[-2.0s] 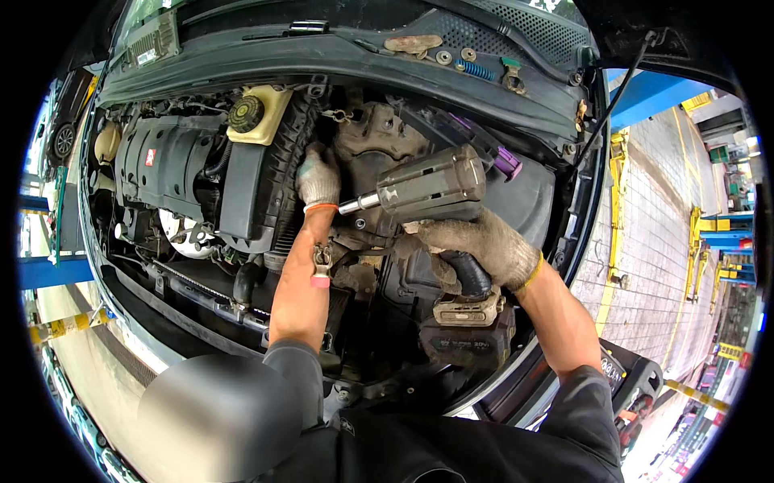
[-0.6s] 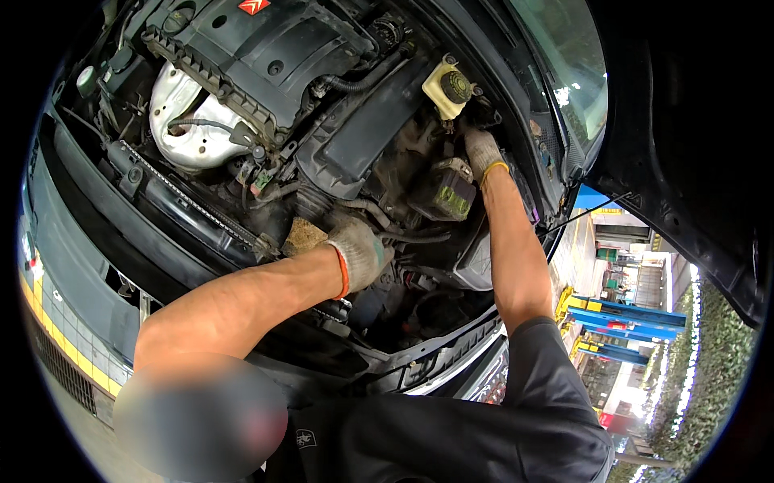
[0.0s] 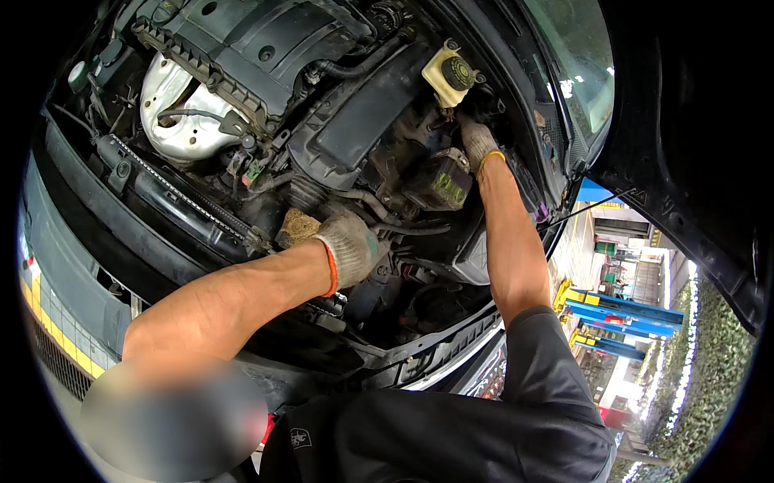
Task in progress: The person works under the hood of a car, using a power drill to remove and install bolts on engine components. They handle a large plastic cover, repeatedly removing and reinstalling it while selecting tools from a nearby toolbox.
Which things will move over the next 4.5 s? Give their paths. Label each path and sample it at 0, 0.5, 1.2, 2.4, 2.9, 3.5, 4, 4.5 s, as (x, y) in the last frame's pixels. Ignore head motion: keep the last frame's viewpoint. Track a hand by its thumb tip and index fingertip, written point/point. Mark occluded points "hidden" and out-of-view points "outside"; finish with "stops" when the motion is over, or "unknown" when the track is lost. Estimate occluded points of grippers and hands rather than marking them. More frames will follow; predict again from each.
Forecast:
cordless impact wrench: (450, 157) (451, 167) (453, 164) (403, 170) (403, 182) (401, 188) (398, 197) (407, 210)
left hand: (360, 263)/(379, 247) (356, 265)/(372, 248) (353, 259)/(371, 243) (439, 156)/(416, 153) (427, 156)/(413, 167) (421, 164)/(412, 170) (412, 174)/(396, 166) (411, 176)/(403, 173)
right hand: (456, 120)/(457, 120) (462, 138)/(456, 128) (457, 109)/(457, 117) (479, 170)/(500, 145) (495, 179)/(516, 158) (500, 178)/(518, 161) stops

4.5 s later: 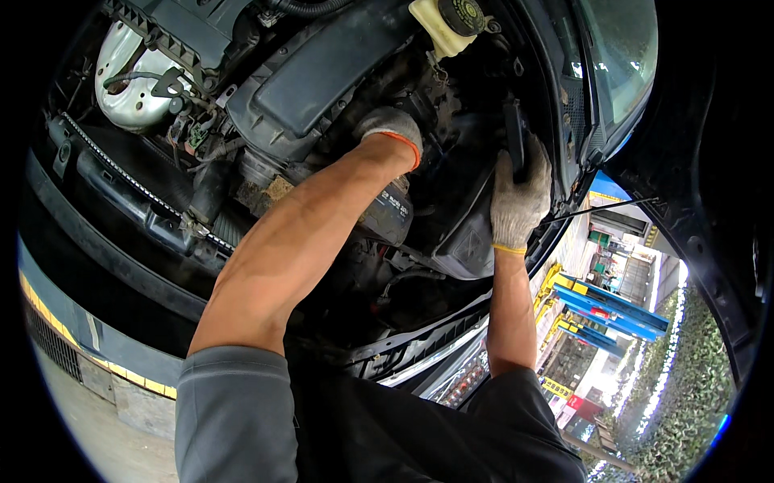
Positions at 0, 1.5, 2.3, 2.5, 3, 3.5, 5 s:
cordless impact wrench: (389, 181) (387, 182) (411, 149) (409, 140) (405, 143) (410, 146) (412, 144)
left hand: (397, 143)/(389, 138) (408, 142)/(391, 138) (430, 91)/(425, 62) (434, 86)/(426, 58) (434, 86)/(423, 65) (440, 91)/(431, 60) (436, 92)/(429, 66)

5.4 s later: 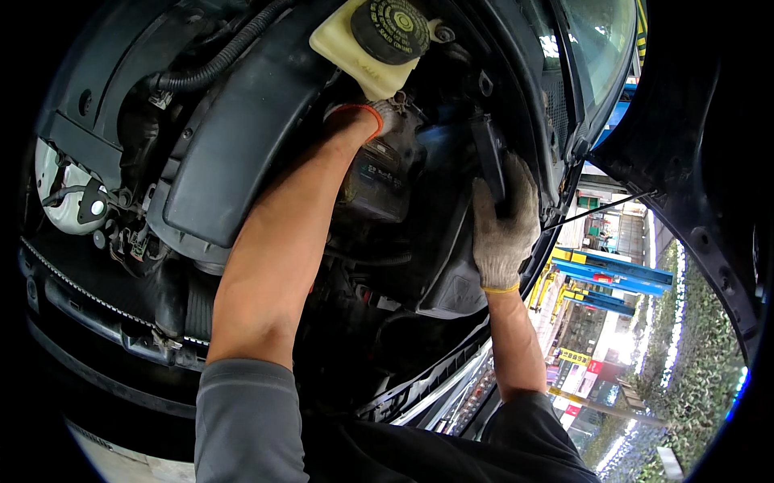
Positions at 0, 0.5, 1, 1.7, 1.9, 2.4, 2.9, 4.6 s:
cordless impact wrench: (381, 169) (380, 176) (368, 172) (350, 197) (327, 224) (280, 450) (451, 423) (425, 469)
long chrome socket: hidden hidden hidden (422, 155) (433, 168) (381, 328) (470, 378) hidden
black wiring connector with purple latch: (489, 155) (492, 163) (485, 161) (460, 145) (448, 134) (472, 155) stops
left hand: (396, 104)/(382, 71) (402, 105)/(389, 75) (394, 108)/(383, 94) (394, 179)/(362, 176) (385, 196)/(355, 199) (320, 434)/(284, 408) (429, 446)/(440, 422) (401, 437)/(409, 431)
right hand: (484, 183)/(511, 158) (487, 189)/(512, 166) (483, 187)/(509, 163) (471, 180)/(496, 153) (466, 174)/(489, 149) (503, 251)/(515, 225) (431, 435)/(438, 400) (411, 482)/(425, 471)

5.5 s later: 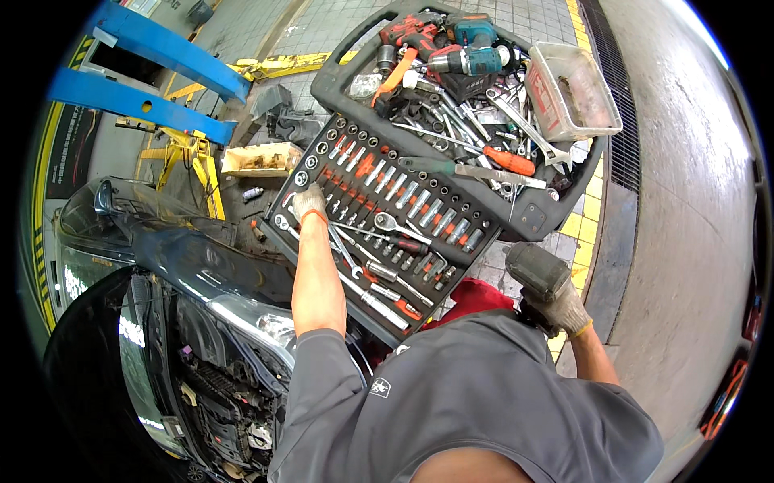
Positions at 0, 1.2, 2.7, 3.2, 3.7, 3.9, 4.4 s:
cordless impact wrench: (539, 280) (380, 349) (246, 394) (215, 361) (219, 342) (217, 340) (211, 345)
left hand: (312, 184)/(307, 189) (333, 353)/(315, 346) (250, 397)/(230, 394) (268, 433)/(265, 439) stops
right hand: (526, 298)/(527, 271) (399, 372)/(357, 357) (254, 411)/(249, 400) (209, 374)/(212, 364) (211, 355)/(215, 349) (210, 355)/(214, 344) (205, 362)/(210, 352)

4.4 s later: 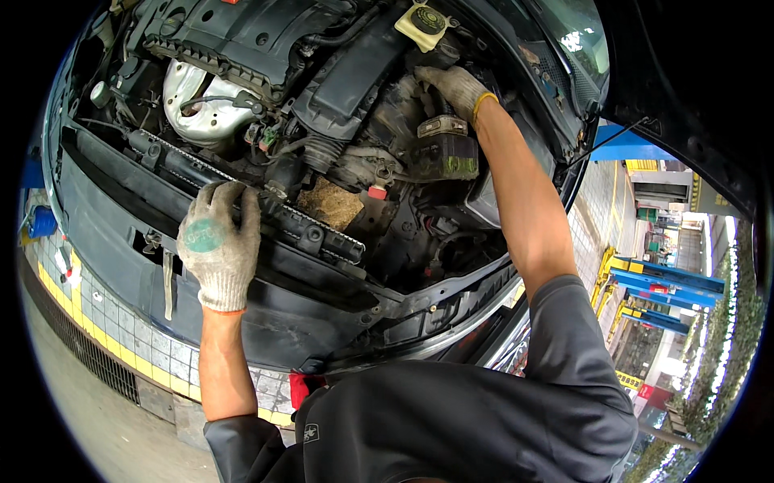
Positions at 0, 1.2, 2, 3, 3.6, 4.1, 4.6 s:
cordless impact wrench: (443, 111) (447, 114) (446, 109) (433, 109) (436, 136) (552, 344) (478, 389)
left hand: (247, 195)/(235, 188) (250, 197)/(241, 191) (247, 199)/(237, 194) (240, 192)/(228, 191) (244, 183)/(233, 183) (227, 170)/(214, 161) (230, 173)/(217, 165)
right hand: (417, 71)/(420, 85) (418, 75)/(425, 87) (414, 74)/(419, 82) (403, 72)/(410, 76) (414, 107)/(424, 114) (545, 336)/(544, 328) (483, 387)/(501, 382)

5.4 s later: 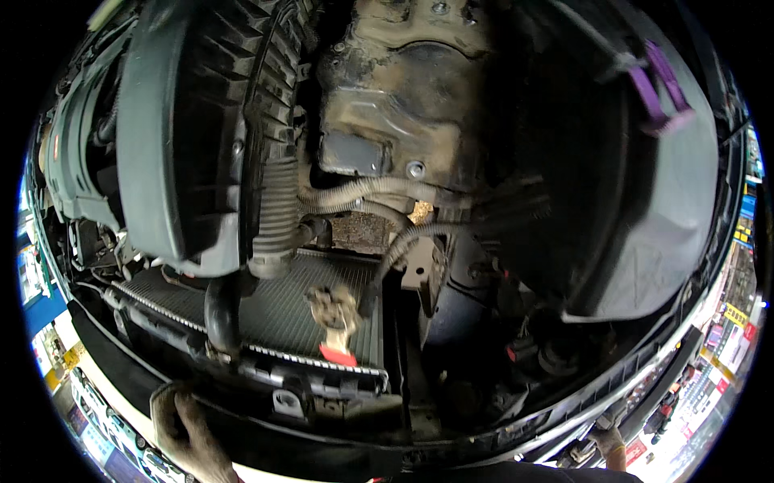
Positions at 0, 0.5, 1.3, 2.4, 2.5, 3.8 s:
left hand: (177, 404)/(179, 398) (175, 429)/(178, 420) (189, 370)/(187, 359) (182, 304)/(176, 288) (182, 304)/(175, 288) (154, 332)/(118, 300)
right hand: (586, 438)/(593, 419) (585, 440)/(592, 427) (613, 412)/(627, 401) (566, 392)/(595, 390) (568, 391)/(596, 390) (513, 445)/(530, 439)

